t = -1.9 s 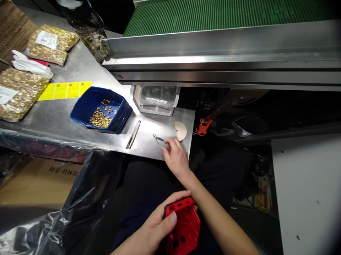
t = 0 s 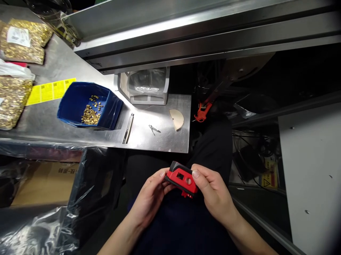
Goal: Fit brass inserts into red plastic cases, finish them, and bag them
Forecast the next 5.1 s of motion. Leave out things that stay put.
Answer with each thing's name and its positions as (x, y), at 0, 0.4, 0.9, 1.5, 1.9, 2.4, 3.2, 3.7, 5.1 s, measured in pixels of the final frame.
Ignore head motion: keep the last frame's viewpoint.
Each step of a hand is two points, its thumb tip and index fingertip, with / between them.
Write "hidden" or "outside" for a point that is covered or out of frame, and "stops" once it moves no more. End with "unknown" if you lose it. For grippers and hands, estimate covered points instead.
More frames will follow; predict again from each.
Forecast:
red and black plastic case: (182, 179) (183, 182) (174, 184) (171, 212) (175, 207) (176, 192) (179, 203) (175, 192) (180, 197)
left hand: (165, 172)/(175, 173) (166, 172)/(176, 171) (169, 200)/(171, 161) (153, 218)/(173, 170) (162, 215)/(175, 168) (180, 205)/(175, 166) (170, 186)/(184, 180) (167, 170)/(177, 170) (176, 184)/(185, 180)
right hand: (192, 172)/(197, 190) (195, 175)/(198, 193) (190, 220)/(180, 208) (194, 187)/(187, 182) (197, 181)/(191, 177) (180, 209)/(179, 212) (181, 209)/(185, 220) (177, 216)/(182, 213) (178, 207)/(176, 203)

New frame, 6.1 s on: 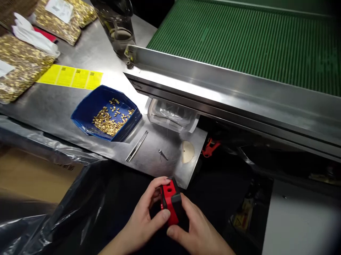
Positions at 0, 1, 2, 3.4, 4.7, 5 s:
red and black plastic case: (171, 201) (193, 249) (184, 235) (185, 223) (155, 236) (162, 235)
left hand: (168, 213)/(168, 184) (198, 217)/(201, 215) (188, 222)/(189, 200) (177, 252)/(173, 200) outside/(153, 194) (151, 243)/(159, 193)
right hand: (168, 233)/(164, 200) outside/(182, 246) (186, 241)/(175, 236) (198, 217)/(189, 209) (183, 155)/(191, 147) (187, 155)/(193, 148)

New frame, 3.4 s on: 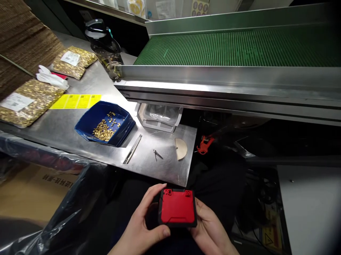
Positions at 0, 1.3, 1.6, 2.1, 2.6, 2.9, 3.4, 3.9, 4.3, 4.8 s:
red and black plastic case: (177, 208) (146, 219) (154, 219) (158, 216) (165, 220) (155, 221) (176, 215) outside (155, 247) outside
cream half-round pad: (181, 148) (180, 147) (184, 148) (182, 185) (179, 163) (181, 194) (200, 215) (189, 228) (207, 226) outside
left hand: (168, 231)/(165, 188) (135, 235)/(147, 186) (139, 219)/(152, 186) (153, 210)/(154, 187) (168, 224)/(166, 194) (156, 220)/(155, 200) (148, 226)/(170, 212) (173, 245)/(183, 204) (155, 242)/(163, 210) (152, 210)/(165, 217)
right hand: (190, 200)/(183, 197) (175, 151)/(181, 142) (179, 151)/(185, 145) (177, 181)/(178, 180) (176, 160)/(177, 158) (178, 187)/(174, 187) (203, 208)/(198, 205) (185, 220)/(179, 215) (199, 216)/(198, 212) outside/(198, 249)

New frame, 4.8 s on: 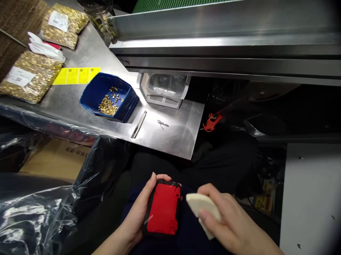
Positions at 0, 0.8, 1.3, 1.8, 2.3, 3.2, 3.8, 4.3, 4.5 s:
red and black plastic case: (163, 208) (165, 212) (166, 206) (166, 206) (166, 207) (164, 208) (165, 205) (163, 206) (156, 195)
cream half-round pad: (204, 210) (178, 204) (173, 199) (170, 206) (177, 214) (174, 218) (165, 211) (172, 210) (180, 157)
left hand: (157, 173)/(169, 180) (165, 177)/(174, 188) (166, 176)/(174, 189) (166, 175)/(174, 187) (167, 173)/(175, 188) (166, 174)/(172, 184) (167, 172)/(171, 181) (164, 169)/(170, 184) (154, 165)/(164, 175)
right hand: (201, 210)/(198, 203) (181, 216)/(182, 217) (183, 212)/(185, 215) (182, 214)/(185, 215) (183, 215)/(184, 215) (181, 214)/(183, 214) (176, 214)/(179, 211) (180, 208)/(179, 209) (175, 155)/(177, 156)

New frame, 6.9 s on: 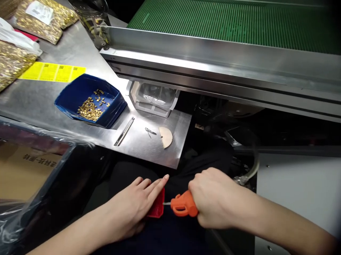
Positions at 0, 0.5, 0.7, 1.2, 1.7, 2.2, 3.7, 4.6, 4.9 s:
red and black plastic case: (156, 203) (137, 202) (136, 213) (135, 208) (158, 189) (179, 163) (170, 151) stops
cream half-round pad: (166, 137) (166, 137) (166, 137) (166, 137) (166, 137) (170, 132) (165, 128) stops
orange air blow gun: (184, 205) (198, 140) (194, 135) (195, 134) (198, 133) stops
small clear plastic bag: hidden hidden hidden hidden hidden hidden hidden (143, 170) (146, 196)
left hand: (139, 219)/(164, 179) (129, 189)/(147, 175) (129, 196)/(145, 180) (128, 188)/(142, 178) (150, 175)/(158, 167) (172, 137)/(176, 132) unknown
right hand: (207, 212)/(209, 211) (203, 138)/(198, 133) (199, 132)/(195, 128) (202, 135)/(199, 130) (164, 187)/(157, 179) (183, 164)/(188, 157) (192, 167)/(189, 164) (162, 179)/(165, 186) (150, 186)/(157, 183)

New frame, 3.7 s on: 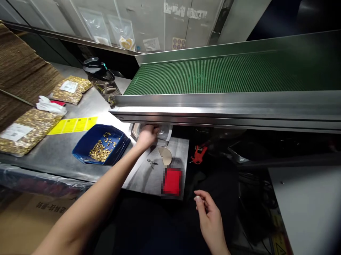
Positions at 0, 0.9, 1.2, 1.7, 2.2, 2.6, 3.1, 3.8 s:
red and black plastic case: (172, 182) (172, 182) (172, 182) (175, 183) (174, 240) (182, 217) (184, 229) (167, 229)
small clear plastic bag: hidden (149, 208) (155, 239) (158, 237) (169, 215) (174, 199) (178, 217) (164, 223)
right hand: (198, 197)/(195, 193) (169, 215)/(172, 224) (157, 226)/(163, 221) (173, 188)/(171, 195) outside (185, 228)/(183, 228) (190, 240)/(190, 245) (170, 246)/(165, 244)

